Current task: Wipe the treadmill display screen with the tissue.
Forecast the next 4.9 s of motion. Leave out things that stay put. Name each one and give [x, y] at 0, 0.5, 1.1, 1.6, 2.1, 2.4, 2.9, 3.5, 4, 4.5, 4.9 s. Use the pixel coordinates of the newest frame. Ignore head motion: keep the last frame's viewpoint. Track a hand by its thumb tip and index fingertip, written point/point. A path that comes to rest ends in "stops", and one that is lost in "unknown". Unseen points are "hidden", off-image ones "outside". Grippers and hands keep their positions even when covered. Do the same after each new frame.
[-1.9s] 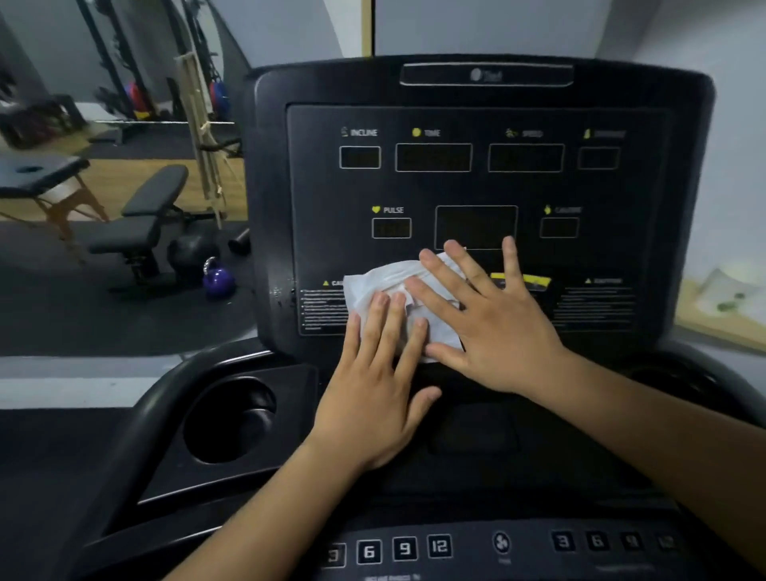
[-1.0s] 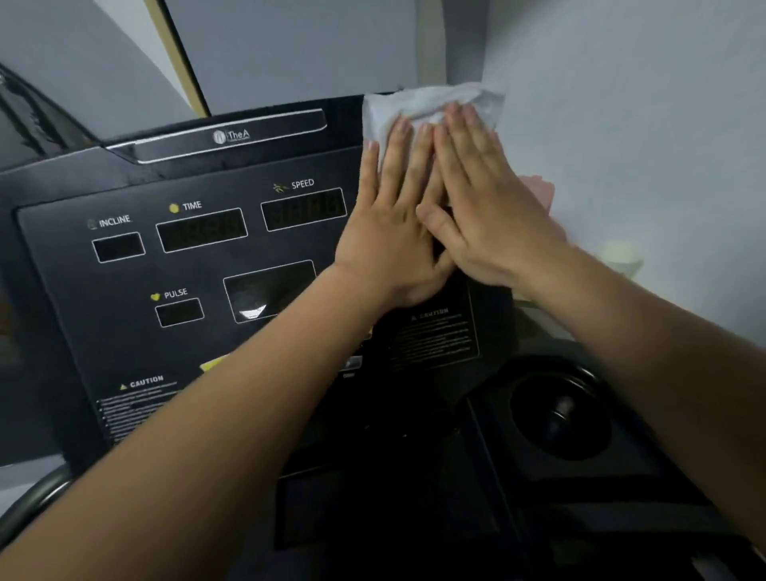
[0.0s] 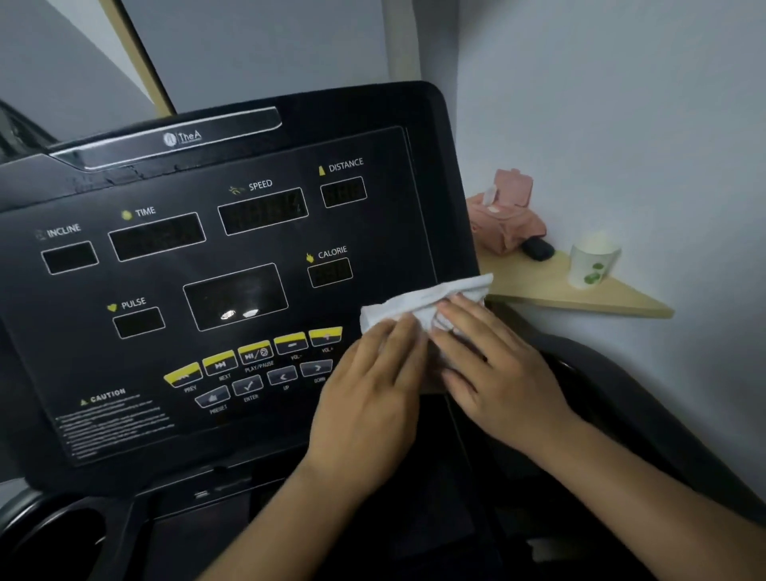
white tissue: [424, 326] [404, 204] [173, 150] outside [258, 133] [394, 147] [266, 300] [61, 373] [0, 242] [77, 274] [174, 326]
left hand: [404, 377]/[416, 335] [395, 250]/[385, 184] [179, 209]/[120, 122] outside [259, 173]/[229, 82] [394, 191]/[385, 105] [261, 344]/[233, 274] [66, 431]/[25, 366] [25, 310]/outside [86, 320]/[45, 256] [179, 387]/[150, 310]
right hand: [446, 357]/[437, 321] [412, 244]/[413, 182] [180, 196]/[150, 115] outside [250, 166]/[251, 88] [393, 190]/[408, 118] [283, 342]/[277, 278] [89, 413]/[34, 347] [30, 297]/outside [83, 331]/[51, 230] [211, 365]/[159, 298]

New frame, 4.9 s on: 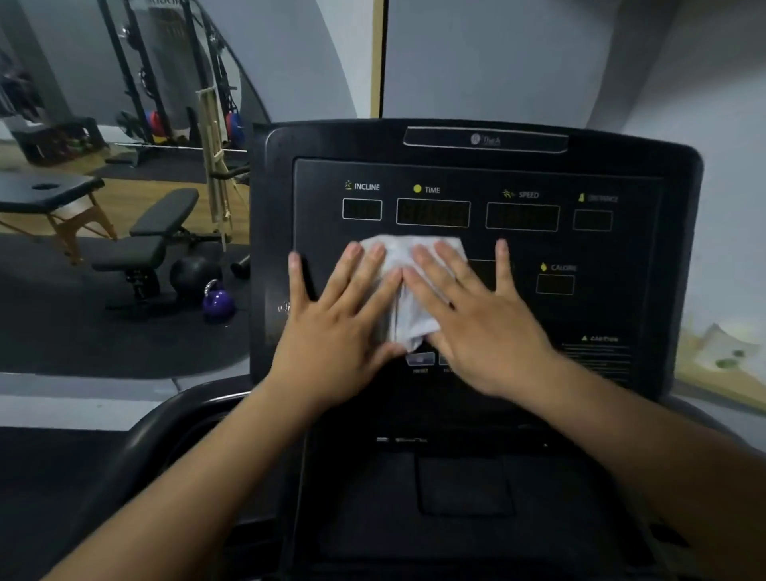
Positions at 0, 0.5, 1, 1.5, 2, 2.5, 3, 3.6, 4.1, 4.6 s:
white tissue: [409, 289] [491, 362] [555, 350] [637, 236] [648, 235] [621, 373] [532, 353] [318, 346] [323, 217] [425, 197]
left hand: [401, 341]/[391, 269] [477, 402]/[480, 350] [536, 388]/[547, 326] [629, 282]/[631, 195] [652, 290]/[640, 193] [615, 419]/[614, 336] [527, 405]/[521, 320] [318, 404]/[298, 304] [330, 271]/[302, 178] [432, 244]/[422, 149]
right hand: [423, 331]/[411, 262] [501, 397]/[493, 346] [558, 385]/[563, 325] [623, 270]/[646, 197] [641, 260]/[655, 191] [625, 397]/[631, 339] [552, 398]/[536, 326] [330, 403]/[316, 312] [325, 257]/[331, 172] [426, 250]/[438, 172]

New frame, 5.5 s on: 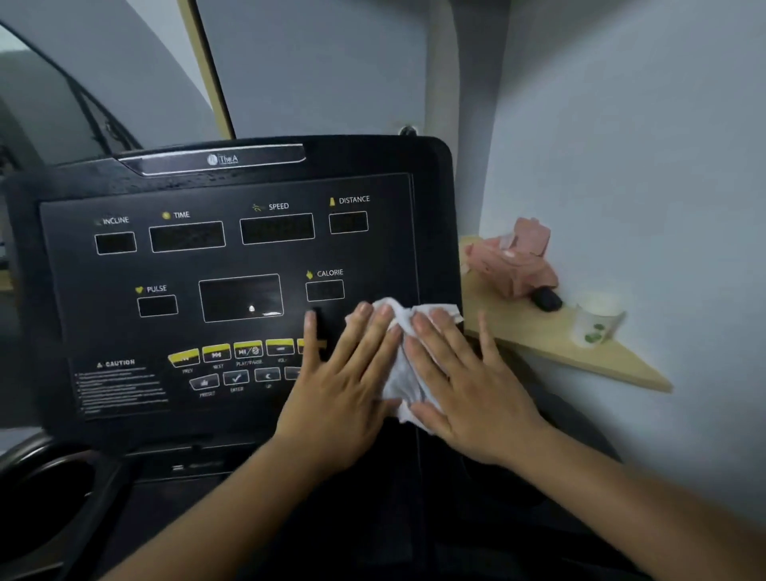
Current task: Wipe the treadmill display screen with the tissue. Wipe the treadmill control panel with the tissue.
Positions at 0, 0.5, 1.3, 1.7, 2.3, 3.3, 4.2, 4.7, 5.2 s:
white tissue: [406, 356] [401, 246] [301, 495] [362, 488] [339, 553] [338, 577] [338, 550] [297, 561] [105, 572]
left hand: [395, 389]/[388, 322] [406, 282]/[391, 211] [303, 545]/[307, 498] [372, 523]/[365, 462] outside/[347, 527] outside/[332, 572] outside/[334, 561] outside/[282, 580] outside
right hand: [413, 396]/[411, 327] [412, 280]/[419, 219] [306, 532]/[309, 473] [375, 513]/[366, 468] outside/[355, 523] outside/[357, 533] outside/[354, 534] outside/[324, 552] outside/[104, 577]

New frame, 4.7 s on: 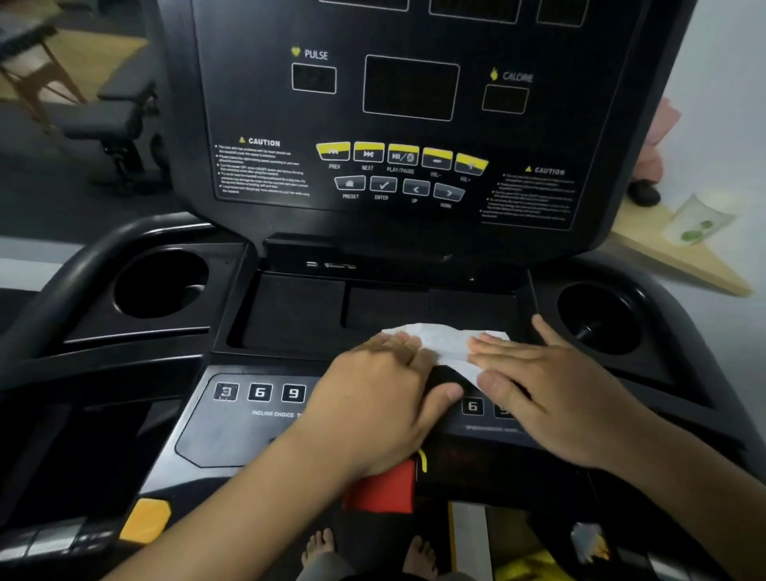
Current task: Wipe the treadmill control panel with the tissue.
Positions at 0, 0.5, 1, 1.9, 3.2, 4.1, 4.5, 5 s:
white tissue: [448, 349] [268, 331] [288, 301] [277, 290] [284, 293] [294, 310] [278, 311] [281, 291]
left hand: [448, 386]/[414, 366] [258, 364]/[254, 353] [275, 336]/[272, 310] [272, 304]/[279, 271] [274, 323]/[279, 285] [266, 349]/[271, 352] [236, 329]/[241, 308] [291, 337]/[291, 287]
right hand: [486, 374]/[456, 351] [240, 368]/[261, 336] [269, 332]/[291, 283] [255, 321]/[275, 295] [267, 338]/[278, 287] [260, 375]/[273, 326] [249, 363]/[252, 329] [266, 348]/[276, 313]

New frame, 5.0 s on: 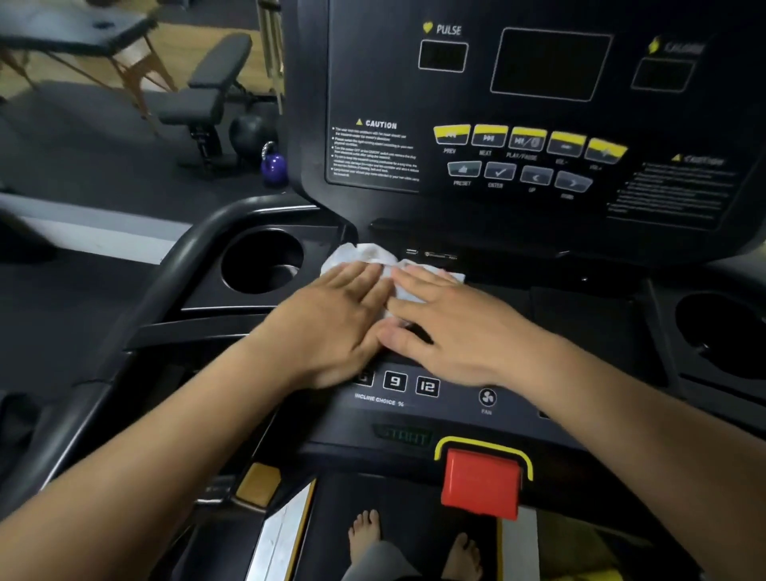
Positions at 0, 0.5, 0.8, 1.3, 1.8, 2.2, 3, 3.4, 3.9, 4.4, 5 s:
white tissue: [385, 277] [463, 299] [497, 300] [464, 289] [542, 305] [543, 305] [552, 312] [613, 315] [606, 318] [612, 329] [602, 330]
left hand: [400, 325]/[388, 274] [483, 350]/[476, 297] [537, 348]/[517, 303] [504, 343]/[488, 288] [551, 323]/[555, 319] [498, 256]/[497, 270] [629, 397]/[628, 347] [655, 395]/[660, 359] [622, 356]/[625, 332] [634, 369]/[609, 346] [637, 390]/[641, 336]
right hand: [377, 334]/[374, 299] [477, 343]/[463, 301] [522, 330]/[512, 298] [480, 319]/[466, 286] [555, 290]/[535, 273] [595, 298]/[589, 304] [592, 334]/[561, 329] [665, 344]/[593, 306] [650, 343]/[619, 308] [636, 348]/[631, 345] [606, 323]/[626, 329]

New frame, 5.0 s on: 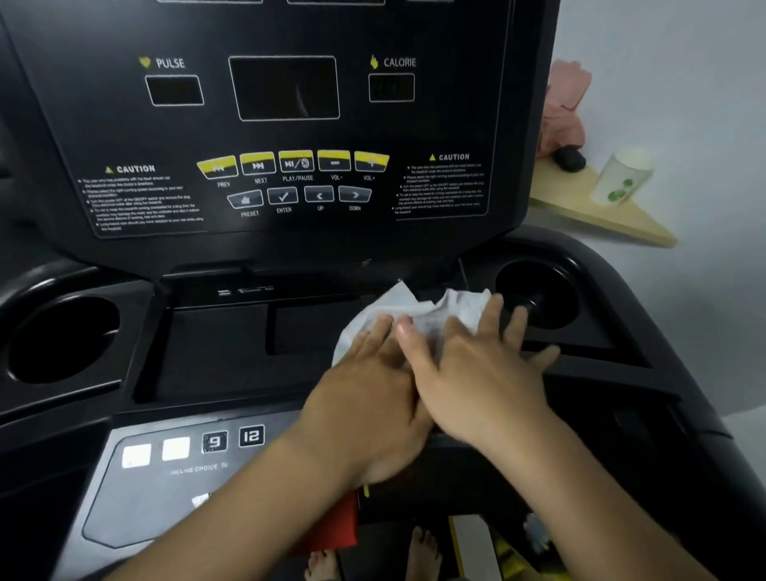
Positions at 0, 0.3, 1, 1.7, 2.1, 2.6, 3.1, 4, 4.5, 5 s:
white tissue: [414, 326] [414, 318] [419, 336] [378, 347] [324, 369] [232, 367] [181, 388] [155, 374] [159, 365] [186, 356]
left hand: [442, 377]/[446, 323] [452, 375]/[455, 330] [426, 374]/[441, 334] [386, 413]/[380, 352] [326, 444]/[309, 392] [228, 433]/[218, 388] [156, 451]/[157, 408] [162, 388]/[176, 338] [169, 396]/[180, 341] [183, 402]/[207, 347]
right hand: [407, 322]/[447, 315] [406, 310]/[442, 308] [443, 413]/[426, 348] [394, 416]/[395, 357] [325, 447]/[358, 393] [194, 471]/[239, 375] [125, 536]/[182, 421] [122, 452]/[160, 373] [118, 433]/[177, 371] [167, 406]/[204, 361]

